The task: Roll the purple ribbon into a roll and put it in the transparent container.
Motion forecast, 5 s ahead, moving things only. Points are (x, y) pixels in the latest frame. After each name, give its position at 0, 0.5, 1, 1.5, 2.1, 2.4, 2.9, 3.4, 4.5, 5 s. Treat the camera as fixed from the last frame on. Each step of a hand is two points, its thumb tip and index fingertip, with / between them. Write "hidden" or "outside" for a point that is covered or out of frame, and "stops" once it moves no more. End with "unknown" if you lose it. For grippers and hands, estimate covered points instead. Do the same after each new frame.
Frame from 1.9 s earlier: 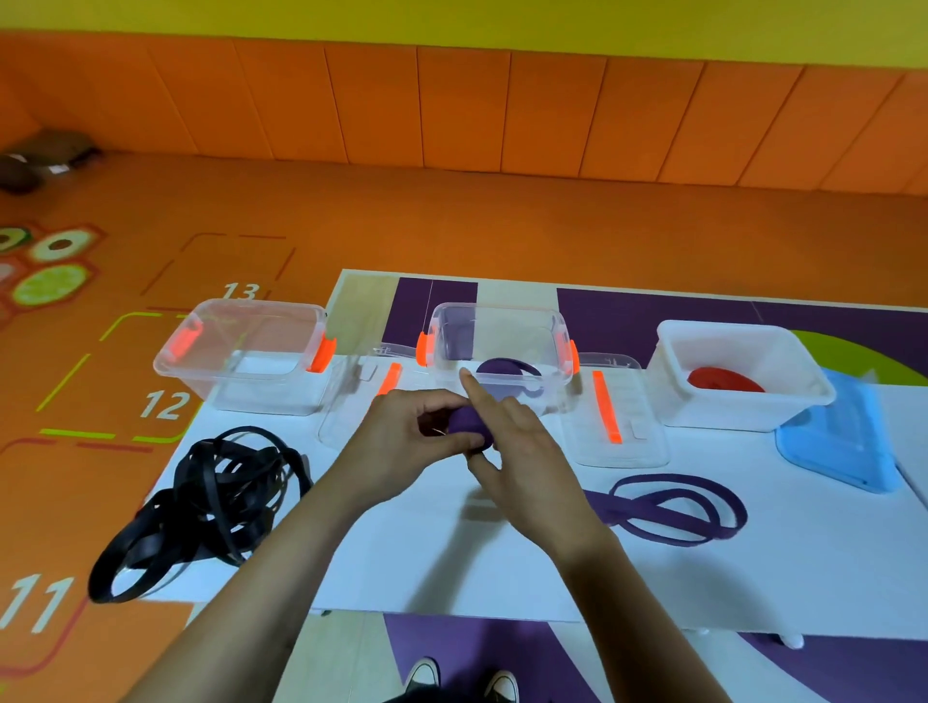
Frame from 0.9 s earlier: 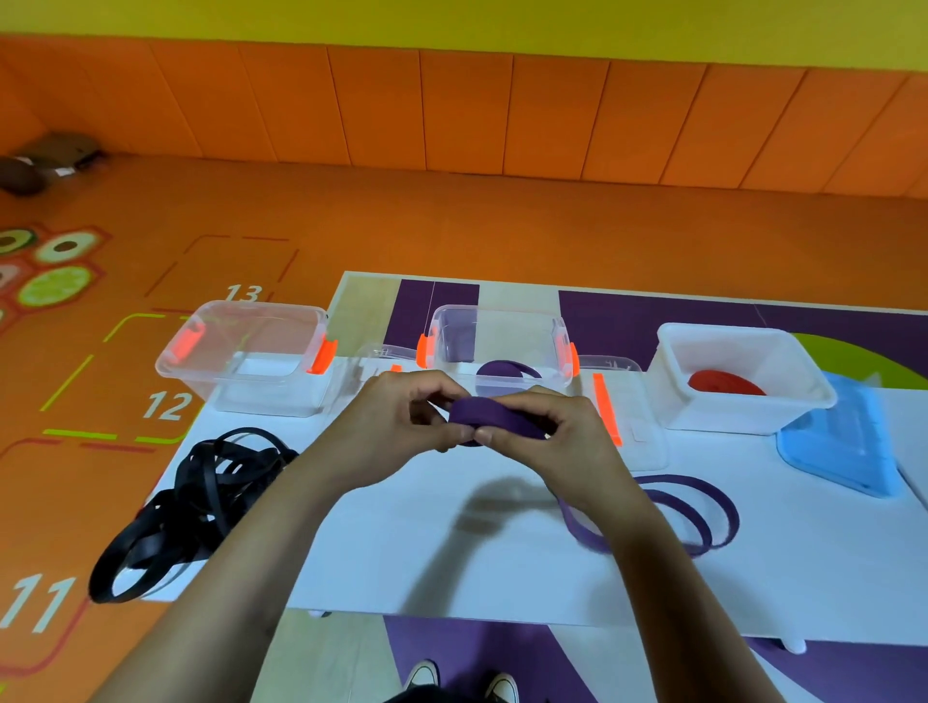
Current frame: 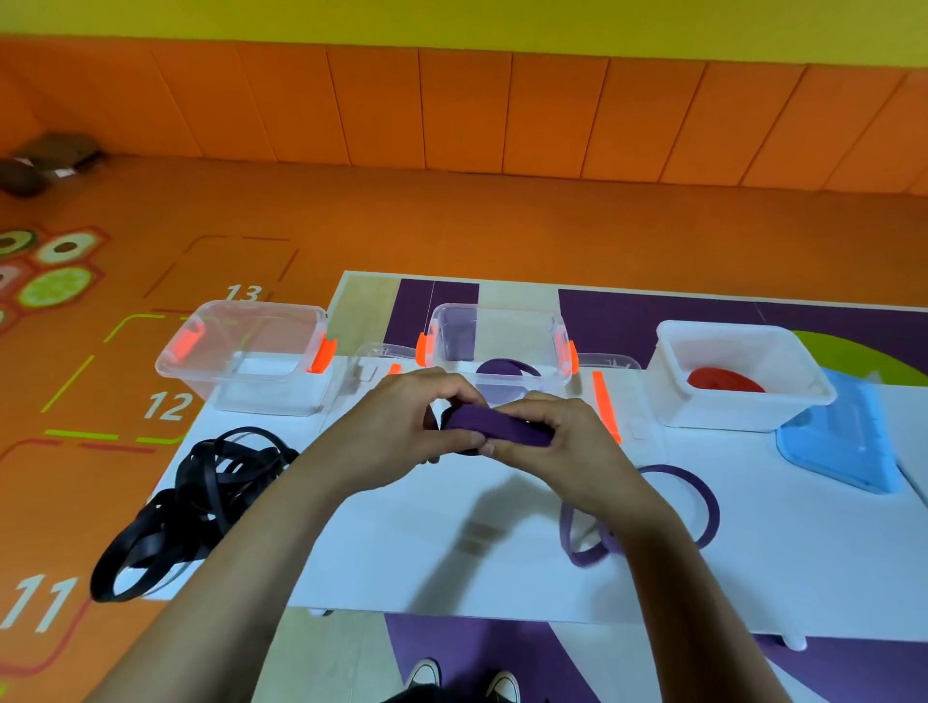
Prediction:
purple ribbon: (478, 425) (488, 395) (475, 424) (489, 387) (468, 429) (488, 397) (471, 425) (483, 415) (471, 402) (459, 416)
left hand: (483, 436)/(484, 418) (469, 405)/(471, 383) (473, 427)/(476, 412) (469, 396)/(475, 368) (475, 418)/(474, 409) (462, 390)/(460, 377) (477, 429)/(481, 413) (457, 417)/(457, 404) (447, 414)/(448, 401) (444, 402)/(447, 395)
right hand: (482, 443)/(476, 421) (504, 413)/(494, 402) (486, 438)/(482, 419) (507, 415)/(500, 394) (486, 440)/(486, 420) (513, 417)/(506, 400) (490, 435)/(489, 416) (502, 424)/(498, 415) (501, 406)/(495, 394) (484, 413)/(477, 406)

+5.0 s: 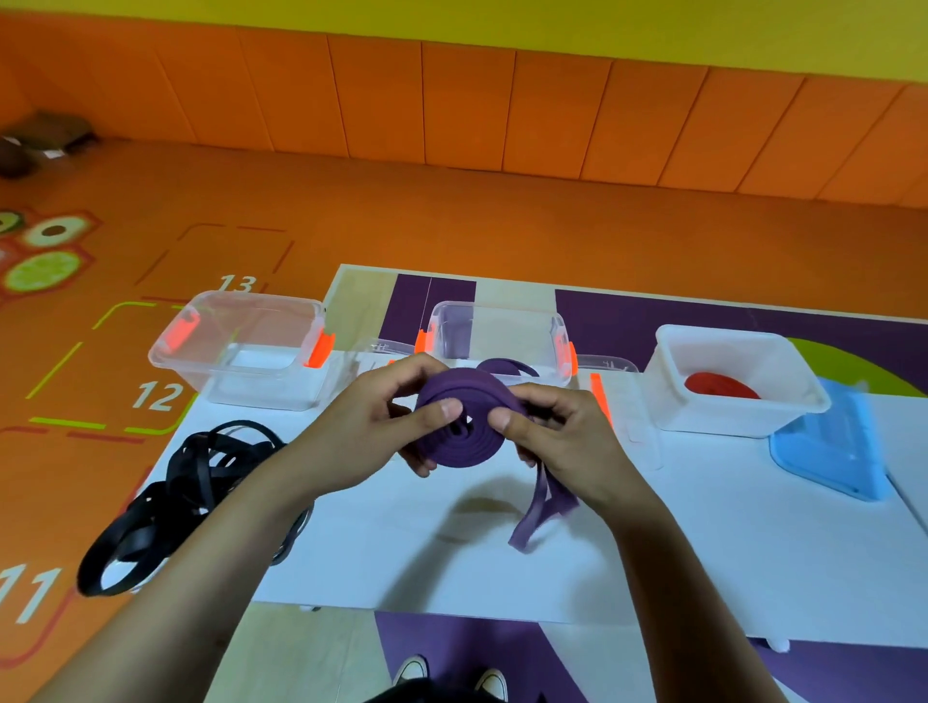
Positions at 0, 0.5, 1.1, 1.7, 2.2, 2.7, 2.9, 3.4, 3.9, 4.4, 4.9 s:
purple ribbon: (465, 417) (465, 402) (410, 356) (350, 337) (421, 382) (456, 410) (454, 405) (468, 422) (477, 391) stops
left hand: (452, 403)/(454, 396) (436, 384)/(441, 393) (381, 311)/(391, 328) (311, 301)/(326, 313) (401, 349)/(405, 352) (441, 386)/(443, 388) (425, 379)/(432, 386) (435, 396)/(438, 412) (447, 376)/(449, 369) (445, 416)/(441, 408) (456, 380)/(456, 369)
right hand: (491, 415)/(484, 408) (501, 404)/(496, 423) (500, 498)/(497, 492) (515, 559)/(521, 551) (555, 557)/(555, 532) (501, 376)/(469, 382) (480, 386)/(472, 381) (493, 396)/(482, 403) (500, 386)/(493, 383) (504, 380)/(487, 381) (498, 404)/(492, 394)

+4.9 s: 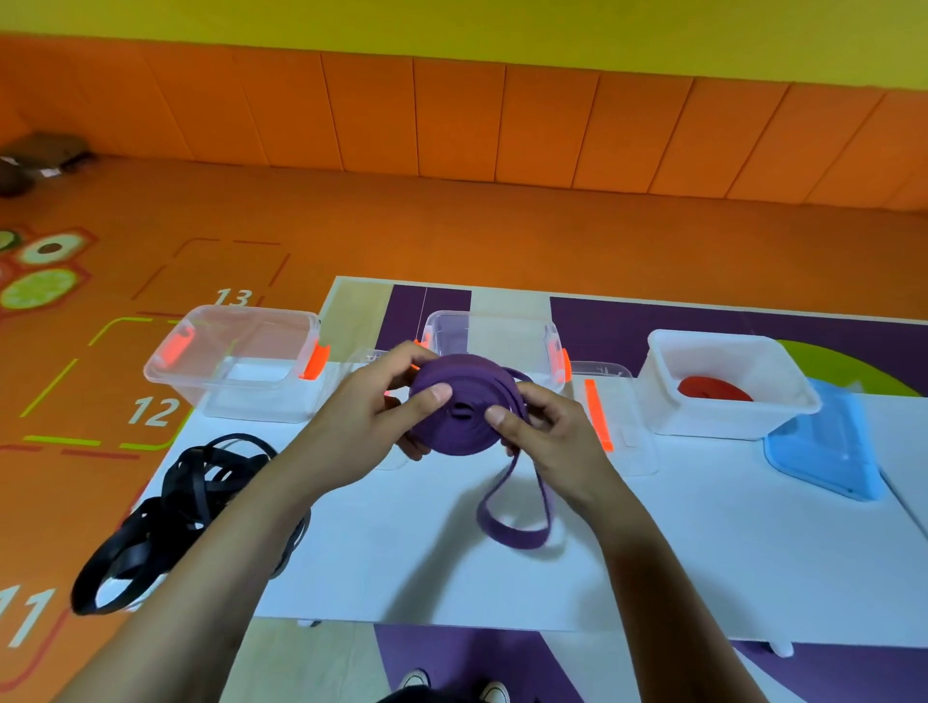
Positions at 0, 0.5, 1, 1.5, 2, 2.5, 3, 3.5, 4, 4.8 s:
purple ribbon: (463, 404) (449, 438) (445, 411) (430, 443) (436, 417) (440, 415) (457, 391) (485, 353) (489, 380) (495, 368)
left hand: (446, 388)/(446, 377) (431, 397)/(414, 418) (406, 377)/(416, 387) (439, 407)/(444, 394) (405, 377)/(412, 375) (410, 384)/(415, 387) (427, 377)/(435, 399) (472, 333)/(467, 352) (480, 378)/(473, 376) (457, 389)/(462, 378)
right hand: (489, 412)/(483, 402) (480, 428)/(468, 417) (485, 408)/(474, 411) (458, 426)/(455, 420) (471, 418)/(471, 423) (472, 385)/(464, 384) (491, 387)/(494, 358) (507, 340)/(508, 333) (497, 367)/(511, 367) (489, 380)/(498, 360)

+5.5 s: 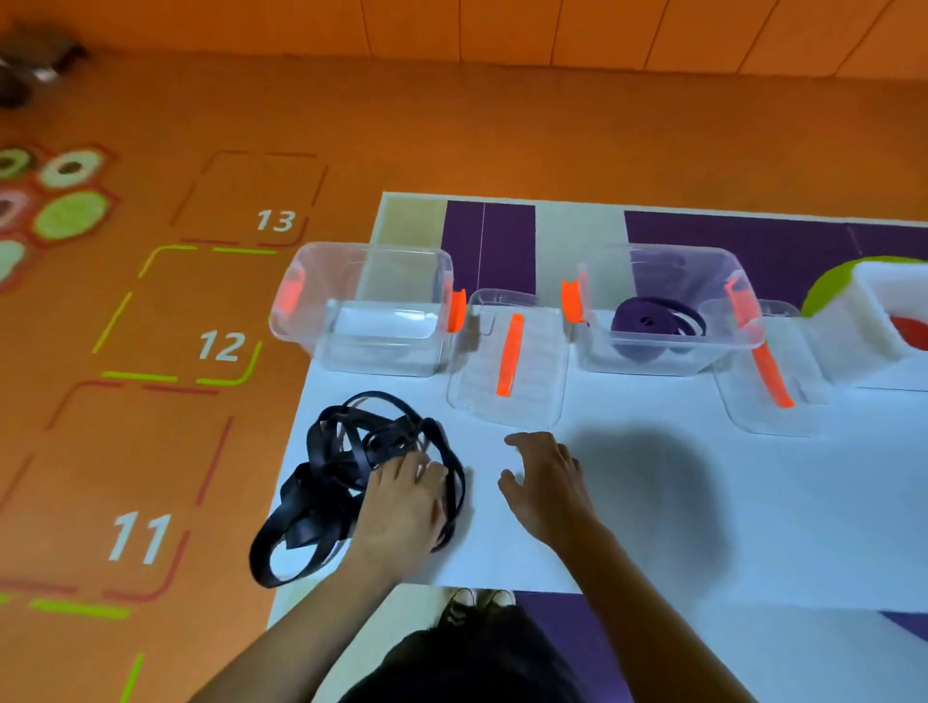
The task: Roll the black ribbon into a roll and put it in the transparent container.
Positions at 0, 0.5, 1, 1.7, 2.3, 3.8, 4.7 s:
black ribbon: (384, 442) (374, 469) (391, 472) (447, 473) (390, 471) (548, 497) (532, 521)
left hand: (424, 519)/(433, 487) (330, 651)/(328, 576) (327, 578)/(324, 524) (357, 516)/(371, 472) (380, 393)/(392, 394) (421, 311)/(432, 330) (509, 333)/(523, 360)
right hand: (505, 472)/(509, 439) (409, 492)/(395, 440) (412, 469)/(410, 468) (470, 387)/(465, 393) (399, 417)/(394, 427) (758, 478)/(794, 480) (539, 517)/(550, 474)

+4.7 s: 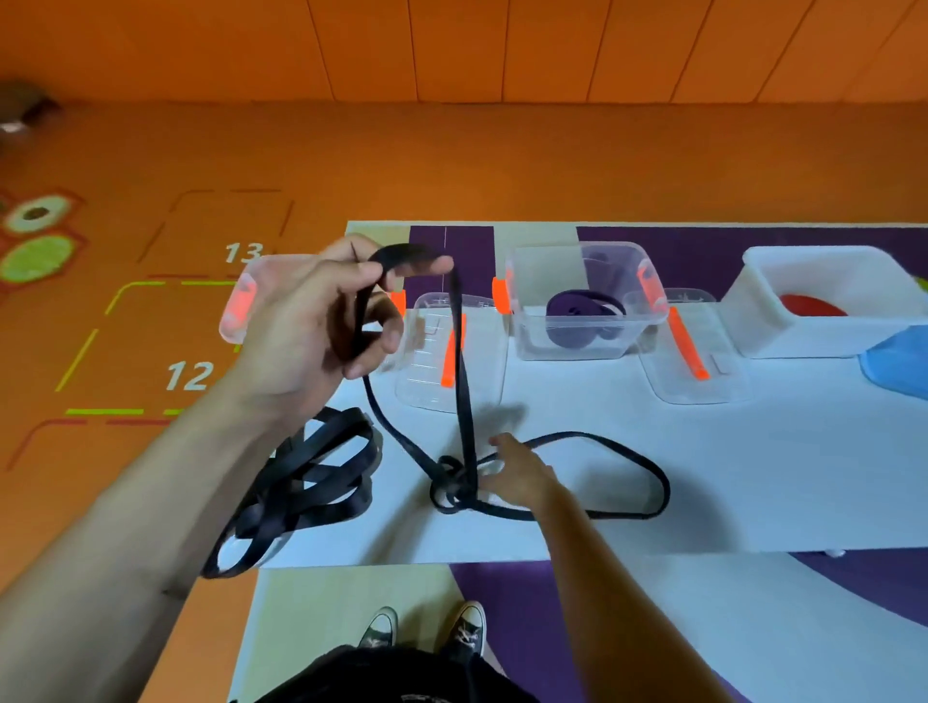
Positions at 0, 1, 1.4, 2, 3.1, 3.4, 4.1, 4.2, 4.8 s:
black ribbon: (460, 480) (542, 421) (517, 486) (376, 433) (314, 424) (308, 398) (295, 325) (292, 329) (288, 320)
left hand: (371, 273)/(374, 286) (213, 305)/(204, 305) (286, 353)/(286, 362) (349, 346)/(343, 340) (254, 302)/(256, 274) (253, 301)/(254, 274) (265, 309)/(286, 323) (275, 324)/(290, 335) (282, 317)/(291, 315)
right hand: (472, 481)/(486, 447) (661, 455)/(651, 460) (731, 409)/(719, 415) (370, 313)/(350, 294) (280, 313)/(254, 318) (285, 325)/(282, 352) (287, 333)/(270, 311) (282, 339)/(264, 308) (286, 338)/(271, 292)

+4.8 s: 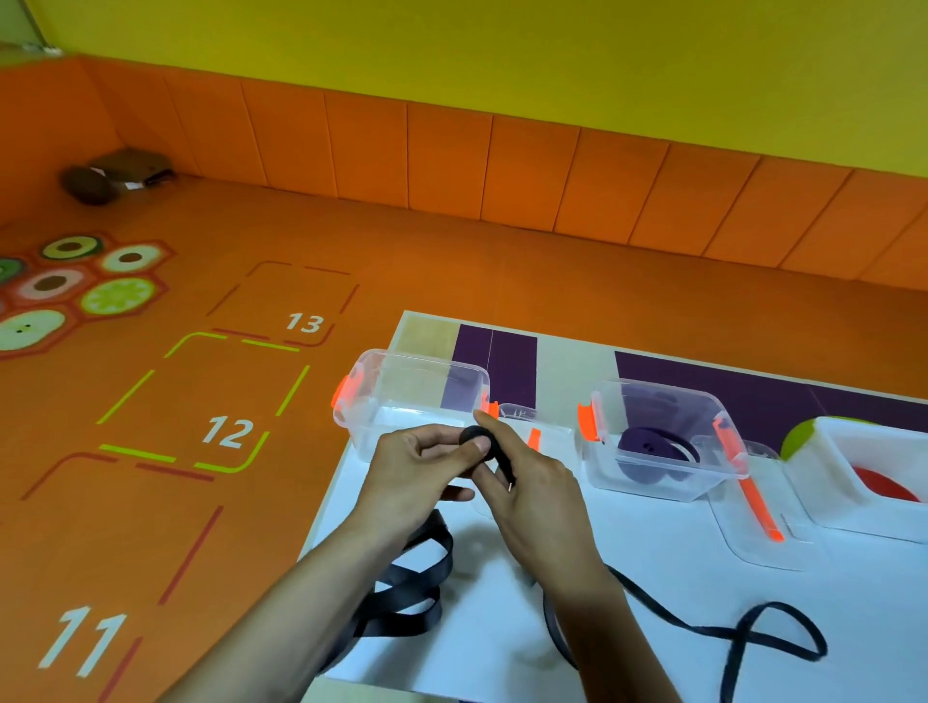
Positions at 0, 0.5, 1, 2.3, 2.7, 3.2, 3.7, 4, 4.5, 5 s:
black ribbon: (483, 444) (475, 449) (469, 475) (462, 440) (461, 470) (447, 476) (459, 434) (464, 462) (469, 448) (463, 469)
left hand: (484, 442)/(486, 439) (469, 437)/(479, 445) (470, 477)/(475, 469) (456, 443)/(463, 437) (459, 472)/(455, 477) (457, 488)/(444, 483) (456, 443)/(452, 439) (458, 464)/(453, 447) (460, 457)/(460, 440) (458, 480)/(463, 443)
right hand: (475, 458)/(469, 415) (447, 469)/(470, 413) (462, 489)/(454, 424) (464, 457)/(456, 427) (470, 479)/(453, 464) (477, 482)/(455, 468) (481, 444)/(467, 429) (478, 465)/(464, 457) (486, 464)/(481, 447) (483, 478)/(468, 461)

